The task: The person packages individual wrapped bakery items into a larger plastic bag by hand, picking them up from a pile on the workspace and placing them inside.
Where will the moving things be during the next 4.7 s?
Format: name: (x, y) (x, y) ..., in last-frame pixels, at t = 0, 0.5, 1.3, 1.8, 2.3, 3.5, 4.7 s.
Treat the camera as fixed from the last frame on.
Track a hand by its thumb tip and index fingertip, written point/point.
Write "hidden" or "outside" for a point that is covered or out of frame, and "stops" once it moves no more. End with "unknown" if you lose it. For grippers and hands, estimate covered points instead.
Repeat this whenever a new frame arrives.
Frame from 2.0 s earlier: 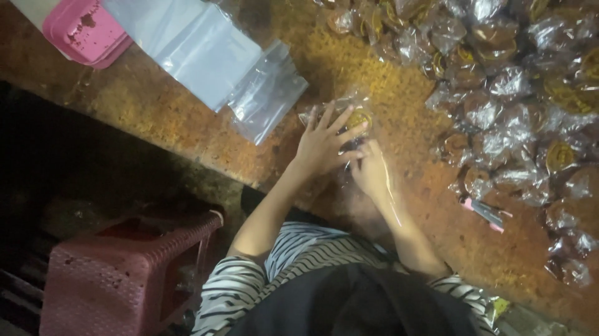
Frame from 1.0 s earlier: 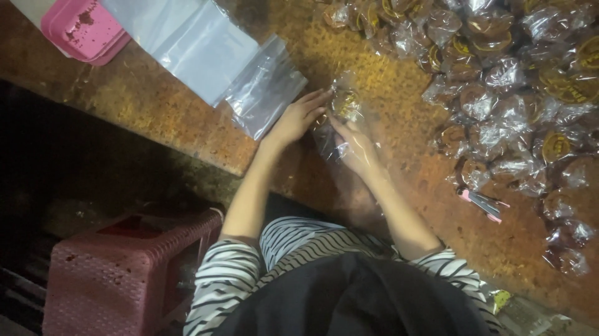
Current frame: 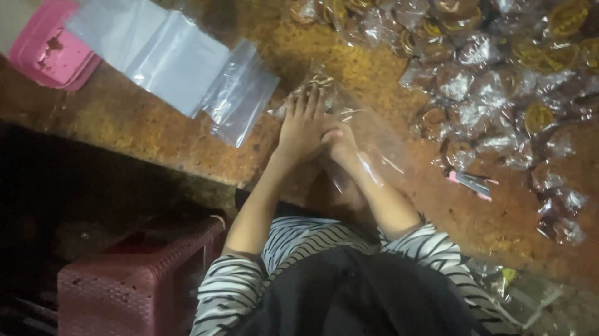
wrapped round pastry with yellow label: hidden hidden hidden (451, 89) (454, 131) (326, 122) (328, 116)
left hand: (340, 139)/(324, 96) (365, 162)/(359, 118) (373, 187)/(374, 180) (391, 180)/(390, 188) (383, 178)/(389, 155) (329, 119)/(337, 103) (384, 202)/(409, 181)
right hand: (318, 135)/(314, 128) (509, 176)/(494, 172) (533, 90)/(575, 71) (422, 91)/(448, 76) (451, 136)/(435, 118) (334, 116)/(343, 106) (477, 8)/outside

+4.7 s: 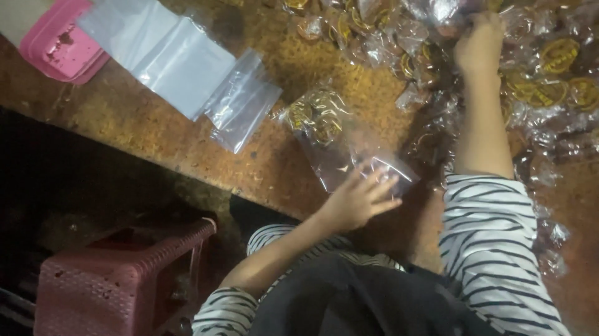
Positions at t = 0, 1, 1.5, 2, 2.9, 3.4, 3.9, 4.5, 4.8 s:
wrapped round pastry with yellow label: hidden (471, 35) (398, 75) (435, 198) (350, 148) (362, 158) (355, 162) (366, 150) (359, 142)
left hand: (375, 217)/(401, 199) (377, 196)/(371, 198) (368, 210)/(358, 197) (368, 187)/(371, 180) (347, 154)/(355, 144) (352, 163)/(362, 137) (349, 158)/(358, 130) (358, 180)/(366, 137) (360, 182)/(365, 137)
right hand: (476, 37)/(463, 22) (486, 14)/(484, 35) (392, 88)/(392, 63) (423, 164)/(428, 173) (350, 145)/(352, 136) (357, 166)/(378, 150) (351, 176)/(362, 142) (357, 163)/(387, 151) (356, 170)/(361, 165)

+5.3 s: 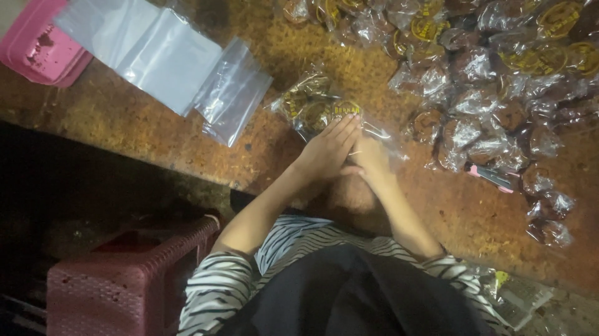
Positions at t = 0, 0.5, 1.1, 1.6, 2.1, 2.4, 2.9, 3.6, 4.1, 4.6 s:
wrapped round pastry with yellow label: hidden hidden hidden hidden hidden (432, 77) (419, 103) (358, 163) (341, 145) (332, 141)
left hand: (363, 180)/(360, 128) (334, 148)/(338, 113) (336, 157)/(338, 117) (394, 208)/(400, 169) (371, 181)/(373, 186) (372, 188)/(374, 182) (379, 161)/(375, 166) (383, 198)/(391, 186) (362, 207)/(359, 211) (373, 205)/(356, 200)
right hand: (351, 156)/(352, 143) (335, 155)/(339, 156) (327, 145)/(326, 128) (518, 77)/(506, 84) (518, 58)/(544, 51) (417, 85)/(433, 89) (421, 113)/(420, 81) (374, 153)/(372, 153) (332, 147)/(347, 155) (338, 150)/(344, 153)

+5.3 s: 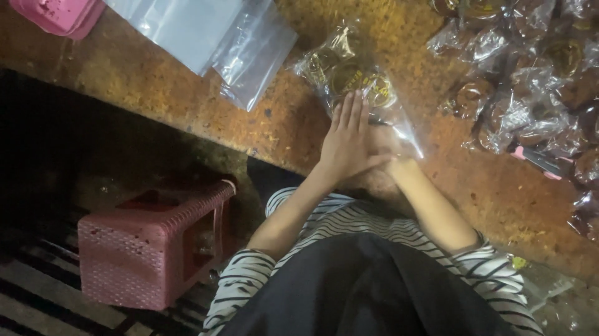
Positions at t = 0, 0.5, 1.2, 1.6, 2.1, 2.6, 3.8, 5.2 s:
clear plastic bag: (360, 98) (358, 98) (361, 100) (352, 78) (378, 112) (382, 146) (392, 129) (414, 146)
left hand: (395, 166)/(365, 102) (395, 162)/(365, 105) (351, 134)/(350, 103) (356, 119)/(342, 94) (370, 150)/(336, 99) (377, 173)/(369, 132) (394, 130)/(386, 114) (403, 154)/(413, 130)
right hand: (369, 135)/(371, 122) (372, 121)/(377, 101) (415, 163)/(407, 143) (391, 119)/(385, 123) (404, 164)/(440, 111) (399, 176)/(408, 120) (403, 132)/(407, 127) (418, 156)/(415, 138)

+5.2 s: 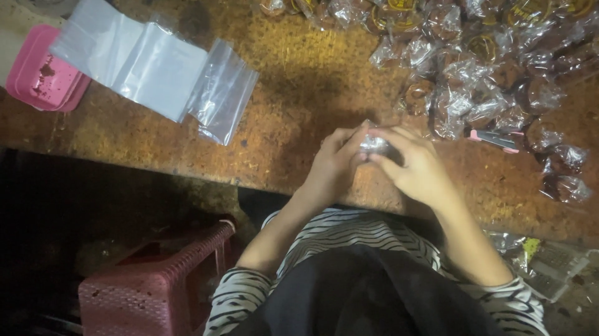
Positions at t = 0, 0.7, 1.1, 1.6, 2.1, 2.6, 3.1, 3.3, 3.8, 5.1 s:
clear plastic bag: (372, 145) (368, 149) (365, 148) (373, 145) (377, 154) (372, 148) (360, 151) (355, 152) (336, 136) hidden
pink and grey stapler: (495, 140) (495, 140) (495, 140) (484, 138) (517, 143) (400, 166) (385, 164) (386, 149) hidden (467, 161)
left hand: (366, 154)/(368, 131) (349, 152)/(355, 144) (352, 161)/(352, 154) (345, 153)/(348, 162) (349, 166)/(347, 177) (363, 169)/(362, 169) (350, 170)/(348, 174) (361, 176)/(345, 153) (333, 149)/(317, 132) (256, 118)/(232, 102)
right hand: (377, 152)/(369, 137) (390, 147)/(381, 140) (377, 161)/(379, 154) (465, 143)/(478, 136) (544, 136)/(510, 127) (376, 153)/(387, 156) (394, 153)/(389, 148) (397, 148)/(382, 140) (442, 158)/(446, 143) unknown

